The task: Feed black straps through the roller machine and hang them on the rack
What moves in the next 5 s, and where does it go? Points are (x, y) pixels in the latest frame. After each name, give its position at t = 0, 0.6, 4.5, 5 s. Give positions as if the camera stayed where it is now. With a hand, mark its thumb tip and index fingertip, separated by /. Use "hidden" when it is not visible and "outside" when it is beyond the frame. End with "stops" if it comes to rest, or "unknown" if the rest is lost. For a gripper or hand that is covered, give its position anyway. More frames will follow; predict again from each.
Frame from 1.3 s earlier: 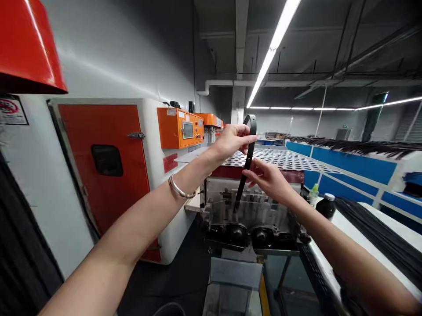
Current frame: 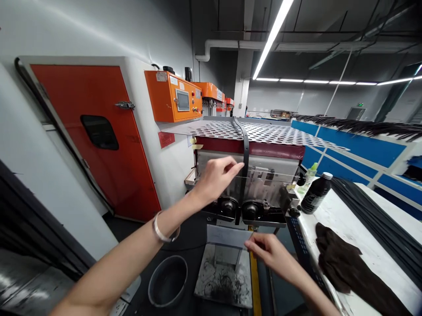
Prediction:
black strap: (246, 154) (246, 153) (233, 258) outside
left hand: (243, 166)/(238, 175) (213, 287)/(216, 291) unknown
right hand: (246, 241)/(255, 255) (238, 237)/(237, 237) (234, 246)/(235, 247) outside/(155, 297)

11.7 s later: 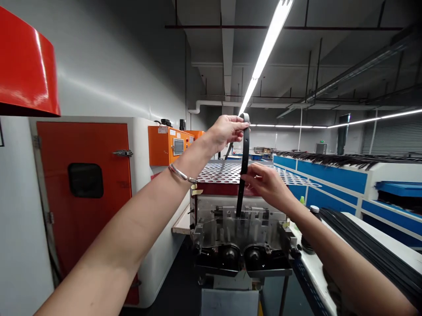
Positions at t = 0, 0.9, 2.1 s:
black strap: (246, 145) (243, 169) (246, 192)
left hand: (251, 126)/(248, 127) (245, 160)/(245, 160) outside
right hand: (243, 176)/(245, 181) (243, 197)/(247, 202) (248, 301)/(248, 301)

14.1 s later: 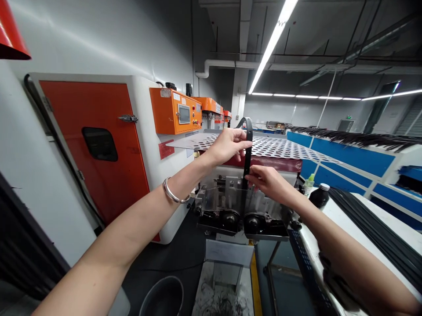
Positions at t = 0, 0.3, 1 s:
black strap: (249, 147) (252, 158) (249, 162)
left hand: (255, 144)/(249, 147) (256, 164)/(245, 172) (217, 287)/(222, 300)
right hand: (245, 176)/(253, 183) (257, 217)/(265, 226) (242, 249)/(241, 248)

